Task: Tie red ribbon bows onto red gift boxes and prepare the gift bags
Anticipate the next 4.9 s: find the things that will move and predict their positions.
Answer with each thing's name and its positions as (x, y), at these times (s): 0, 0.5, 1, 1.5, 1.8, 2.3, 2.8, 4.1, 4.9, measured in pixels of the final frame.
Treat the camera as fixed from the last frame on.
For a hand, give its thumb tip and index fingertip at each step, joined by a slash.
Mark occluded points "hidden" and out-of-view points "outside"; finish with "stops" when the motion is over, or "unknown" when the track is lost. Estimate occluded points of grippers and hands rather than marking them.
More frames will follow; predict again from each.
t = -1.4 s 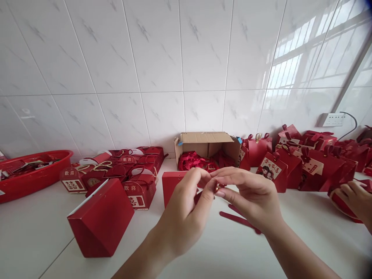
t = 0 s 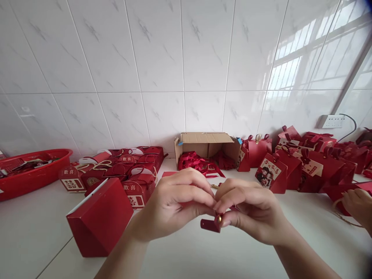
red paper gift box: (170, 175) (176, 187) (180, 194) (203, 176) (212, 180) (216, 185) (226, 184) (226, 190) (225, 192)
red handle strap with gold stud: (213, 224) (218, 196) (216, 193) (208, 191) (214, 192) (215, 186) (224, 178) (205, 204) (206, 209)
left hand: (217, 208)/(220, 214) (212, 191)/(221, 196) (178, 179)/(169, 154) (200, 169)/(189, 147) (205, 175)/(204, 173) (210, 182)/(210, 182) (224, 193)/(198, 156) (210, 197)/(217, 196) (206, 198)/(221, 200)
right hand: (220, 225)/(219, 221) (228, 198)/(227, 207) (232, 192)/(232, 195) (216, 186)/(217, 186) (222, 189)/(224, 190) (218, 182)/(218, 183) (231, 168)/(243, 169) (223, 203)/(239, 199) (224, 199)/(239, 201)

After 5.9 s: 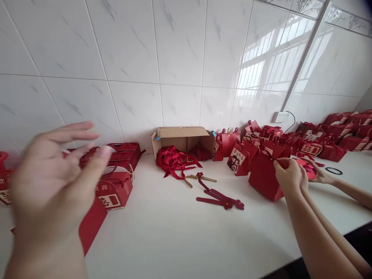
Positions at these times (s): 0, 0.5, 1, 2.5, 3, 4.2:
red paper gift box: (267, 177) (248, 177) stops
red paper gift box: (91, 222) (91, 222) (91, 222) (91, 222) (91, 222) (63, 231)
red handle strap with gold stud: (273, 153) (256, 151) stops
red handle strap with gold stud: (202, 181) (202, 181) (198, 173) (161, 194) (157, 195) hidden
right hand: (275, 160)/(279, 160) (210, 171)/(210, 174) (194, 165)/(196, 167) (190, 190)/(183, 194) (189, 188)/(186, 195) (201, 170)/(202, 171)

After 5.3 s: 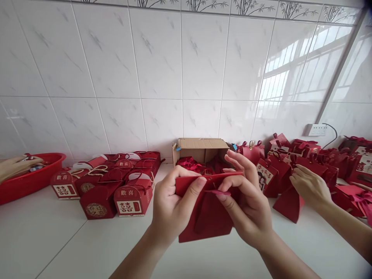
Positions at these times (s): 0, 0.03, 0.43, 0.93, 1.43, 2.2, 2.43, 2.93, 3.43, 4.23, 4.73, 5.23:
red paper gift box: (206, 209) (207, 209) (208, 211) (221, 195) (215, 208) (219, 204) (218, 202) (220, 207) (220, 207) (223, 200) (211, 183) (210, 184)
red handle strap with gold stud: (206, 205) (207, 206) (209, 208) (222, 183) (181, 192) (200, 209) (199, 206) (200, 207) (205, 219) (214, 217) (210, 222) (210, 222)
left hand: (202, 179)/(202, 184) (204, 180)/(203, 184) (207, 182)/(210, 185) (222, 199)/(203, 166) unknown
right hand: (220, 192)/(220, 193) (221, 192)/(220, 193) (222, 190)/(220, 191) (229, 177)/(235, 177) (218, 197)/(223, 195) (225, 215)/(225, 215) (227, 213)/(227, 212) (229, 214)/(229, 212) (230, 214)/(232, 211) (233, 208)/(240, 205) (227, 199)/(216, 193) (230, 200)/(219, 195)

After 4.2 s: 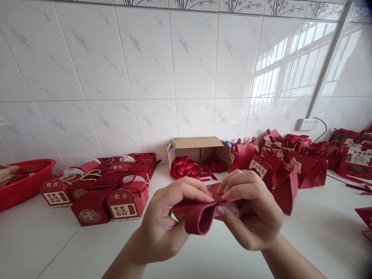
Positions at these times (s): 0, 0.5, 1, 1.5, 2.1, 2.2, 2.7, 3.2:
red paper gift box: (209, 200) (198, 183) (197, 185) (198, 198) (208, 212) (207, 212) (200, 214) (201, 215)
red handle strap with gold stud: (201, 218) (198, 222) (197, 223) (198, 216) (200, 201) (200, 198) (195, 186) (183, 170)
left hand: (203, 213)/(213, 208) (196, 202)/(209, 205) (196, 207)/(208, 208) (197, 207)/(208, 204) (200, 206)/(208, 196) (199, 203)/(208, 192) (196, 193)/(201, 178) (190, 177)/(193, 172)
right hand: (220, 207)/(225, 204) (216, 199)/(204, 193) (218, 199)/(205, 196) (216, 202)/(212, 199) (218, 201)/(214, 198) (216, 201)/(212, 197) (211, 193)/(208, 190) (204, 185)/(201, 178)

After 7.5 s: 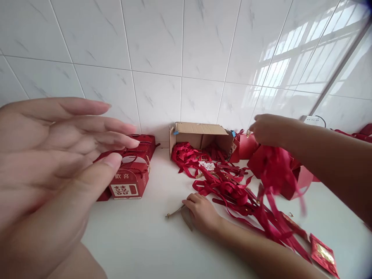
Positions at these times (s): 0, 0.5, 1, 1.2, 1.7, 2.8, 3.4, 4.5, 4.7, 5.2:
gold handle strap: (179, 213) (181, 211) (221, 162) (243, 150) (236, 162) (233, 171) stops
bunch of red satin ribbons: (235, 195) (235, 195) (235, 195) (235, 195) (234, 188) (223, 197) (219, 197) (238, 197) stops
red and gold candy packet: (323, 255) (323, 255) (323, 255) (323, 255) hidden (280, 197) hidden (198, 208) (198, 217) (199, 209)
right hand: (190, 209)/(182, 205) (192, 209)/(184, 205) (229, 164)/(223, 162) (251, 159)/(249, 154) (239, 166)/(241, 167) (286, 216)/(283, 208) unknown

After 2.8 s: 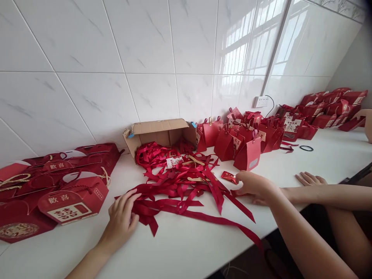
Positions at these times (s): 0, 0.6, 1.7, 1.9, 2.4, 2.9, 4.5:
red and gold candy packet: (229, 177) hidden (137, 215) (136, 224) (137, 216) (139, 221) hidden
left hand: (131, 212)/(140, 196) (131, 213)/(140, 196) (133, 211)/(138, 205) (139, 213)/(142, 215) (139, 214)/(139, 223) (142, 217)/(146, 222) outside

